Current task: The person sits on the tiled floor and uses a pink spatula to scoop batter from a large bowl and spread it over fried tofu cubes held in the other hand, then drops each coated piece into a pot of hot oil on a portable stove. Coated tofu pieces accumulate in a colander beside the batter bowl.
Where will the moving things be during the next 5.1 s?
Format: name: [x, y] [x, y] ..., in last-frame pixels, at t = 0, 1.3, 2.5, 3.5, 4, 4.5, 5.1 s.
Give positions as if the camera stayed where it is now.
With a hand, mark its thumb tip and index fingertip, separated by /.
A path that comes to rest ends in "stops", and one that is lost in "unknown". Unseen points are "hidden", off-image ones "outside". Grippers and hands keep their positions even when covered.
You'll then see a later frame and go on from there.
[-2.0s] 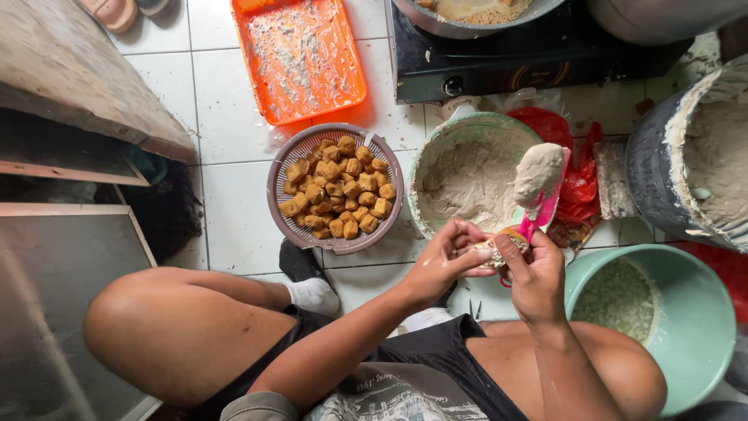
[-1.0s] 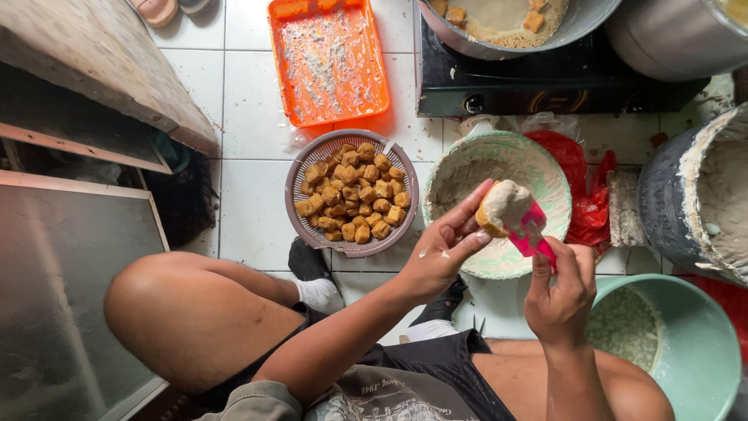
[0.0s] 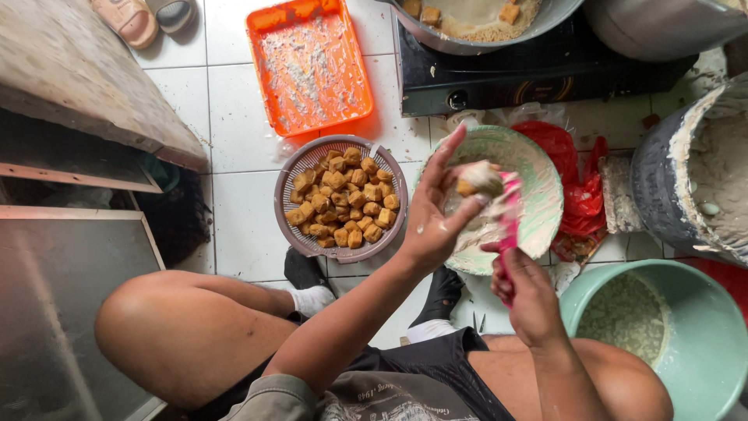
pink spatula: [510, 232] [513, 232] [540, 217] [529, 216] [519, 209] [506, 207] [538, 197]
fried tofu cube: hidden hidden [482, 245] [456, 177] [434, 186] [428, 191] hidden
left hand: [483, 208]/[456, 139] [346, 243]/[340, 225] [488, 251]/[491, 239] [444, 207]/[453, 164] [444, 201]/[443, 161] [428, 207]/[425, 189] [384, 106]/[371, 91]
right hand: [513, 249]/[484, 251] [518, 251]/[519, 241] [503, 247]/[503, 247] [536, 235]/[539, 222] [525, 229]/[530, 216] [513, 232]/[504, 228] [533, 227]/[514, 219]

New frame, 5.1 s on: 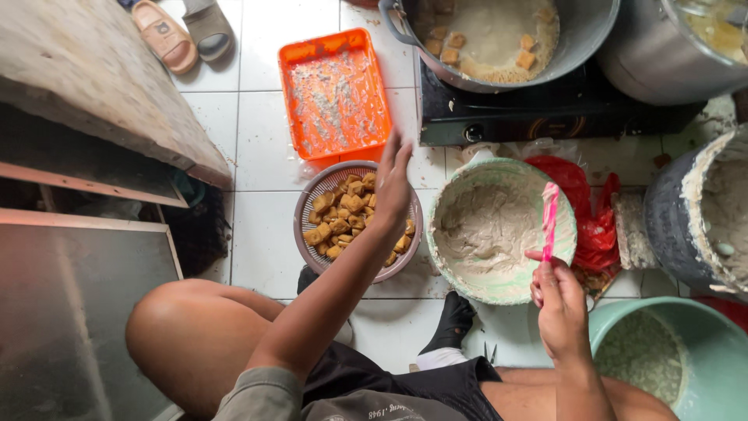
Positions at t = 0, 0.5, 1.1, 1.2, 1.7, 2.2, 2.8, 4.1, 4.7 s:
pink spatula: [549, 236] [509, 272] [456, 260] [462, 257] [544, 267] [554, 274] [529, 266] [496, 265] [544, 254]
fried tofu cube: hidden hidden hidden hidden [399, 232] [501, 286] [506, 234] [506, 221] [436, 37]
left hand: [407, 145]/[394, 129] [365, 267]/[360, 249] [349, 255]/[346, 245] [351, 256]/[347, 244] [406, 241]/[400, 219] [486, 277]/[493, 274] [496, 244]/[492, 217] [499, 242]/[503, 211] [397, 108]/[395, 93]
right hand: [544, 265]/[526, 256] [517, 291]/[515, 279] [458, 271]/[453, 262] [463, 265]/[457, 256] [527, 280]/[527, 278] [524, 287]/[528, 283] [533, 284]/[516, 272] [507, 287]/[491, 280] [546, 267]/[517, 260]

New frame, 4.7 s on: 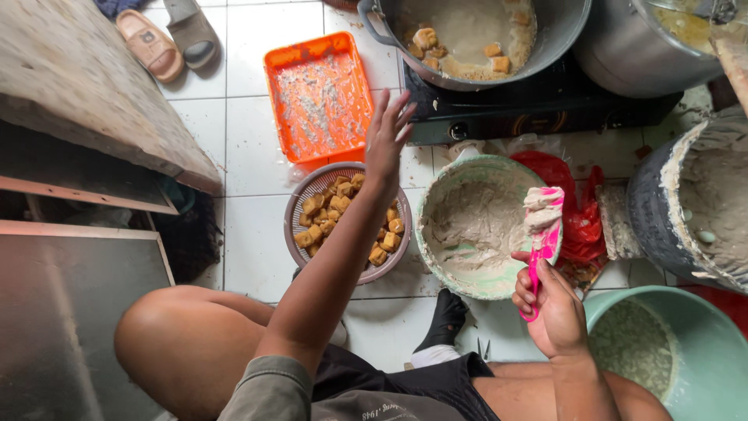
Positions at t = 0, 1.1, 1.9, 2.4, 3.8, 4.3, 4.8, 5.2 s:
pink spatula: [542, 248] [542, 250] [527, 258] [502, 262] [536, 236] [523, 231] [513, 257] [452, 257]
fried tofu cube: hidden hidden [480, 271] [481, 258] [447, 184] hidden hidden hidden
left hand: [390, 109]/[388, 95] [356, 246]/[355, 236] [475, 264]/[476, 269] [477, 275]/[484, 229] [440, 174]/[456, 180] [378, 213]/[359, 196] [363, 273]/[349, 250] [364, 266]/[344, 247]
right hand: [544, 261]/[515, 255] [540, 264]/[518, 259] [494, 283]/[493, 281] [508, 280]/[498, 272] [533, 262]/[516, 250] [524, 252]/[518, 243] [515, 267]/[512, 256] [451, 264]/[446, 256]

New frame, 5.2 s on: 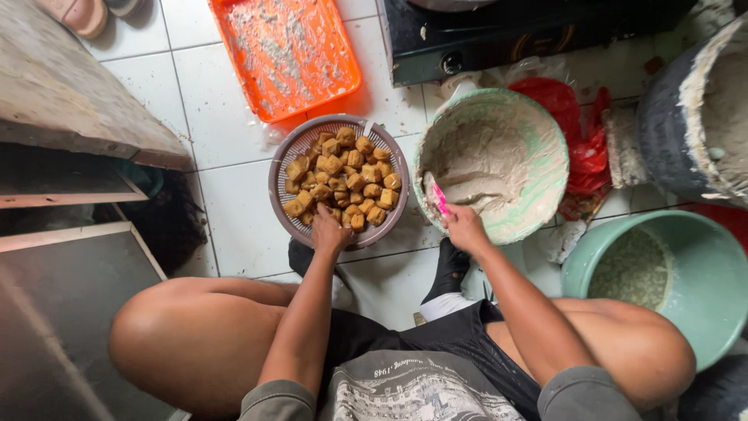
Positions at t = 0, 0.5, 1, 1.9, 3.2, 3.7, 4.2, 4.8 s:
pink spatula: [441, 201] [577, 167] [623, 163] [577, 166] [575, 177] [574, 169] [552, 168] [587, 172]
fried tofu cube: hidden hidden hidden [514, 206] [542, 157] [514, 140] [517, 136] outside
left hand: [350, 221]/[326, 204] [349, 204]/[335, 194] [333, 197]/[335, 182] [523, 210]/[528, 189] [530, 199]/[530, 146] [532, 163]/[524, 126] [507, 156]/[514, 119] [376, 19]/[383, 18]
right hand: [440, 208]/[434, 201] [573, 182]/[565, 176] [629, 173]/[618, 173] [528, 200]/[542, 193] [585, 197]/[588, 175] [592, 194]/[597, 173] [566, 199]/[560, 187] [594, 189]/[558, 188]

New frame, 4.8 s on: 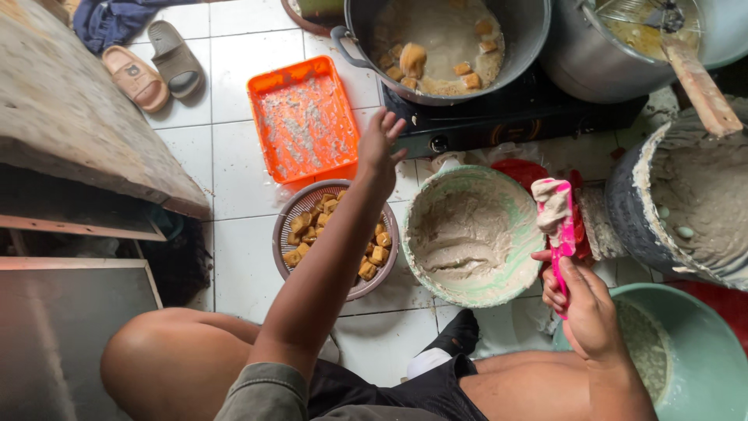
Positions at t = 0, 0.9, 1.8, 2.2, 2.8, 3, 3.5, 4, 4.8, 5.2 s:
pink spatula: [561, 243] [568, 233] [541, 238] [512, 246] [508, 247] [506, 243] [481, 252] [519, 222] [487, 274] [465, 272]
fried tofu cube: hidden hidden [483, 266] [456, 241] [460, 219] [464, 220] [435, 229] [416, 199] hidden hidden
left hand: [382, 116]/[389, 115] [346, 273]/[338, 270] [479, 263]/[477, 248] [468, 240]/[470, 244] [442, 229]/[457, 198] [461, 257]/[454, 203] [449, 244]/[441, 222] [425, 190]/[427, 191] [363, 273]/[353, 256] [363, 260]/[347, 254]
right hand: [567, 259]/[537, 257] [573, 249]/[547, 246] [504, 277]/[515, 263] [512, 267]/[491, 267] [528, 262]/[529, 249] [523, 263]/[526, 248] [503, 271]/[498, 257] [532, 253]/[520, 245] [507, 285]/[503, 278] [474, 286]/[473, 283]

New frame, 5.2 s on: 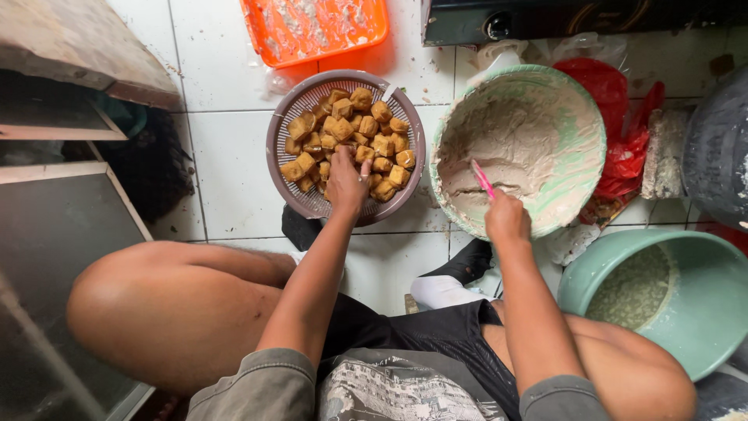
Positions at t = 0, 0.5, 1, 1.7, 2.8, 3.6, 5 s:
pink spatula: [484, 181] [454, 172] [572, 191] [551, 204] [548, 200] [538, 192] [601, 196]
fried tofu cube: hidden hidden [477, 173] [506, 222] [524, 172] [521, 167] hidden
left hand: [370, 160]/[351, 151] [362, 165]/[348, 164] [470, 177]/[477, 160] [507, 219]/[515, 210] [515, 225]/[512, 162] [516, 187]/[530, 150] [338, 168]/[327, 149]
right hand: [491, 198]/[490, 194] [452, 181]/[444, 177] [552, 208]/[550, 203] [496, 235]/[524, 215] [559, 221]/[556, 199] [549, 225]/[540, 208] [602, 208]/[572, 199]

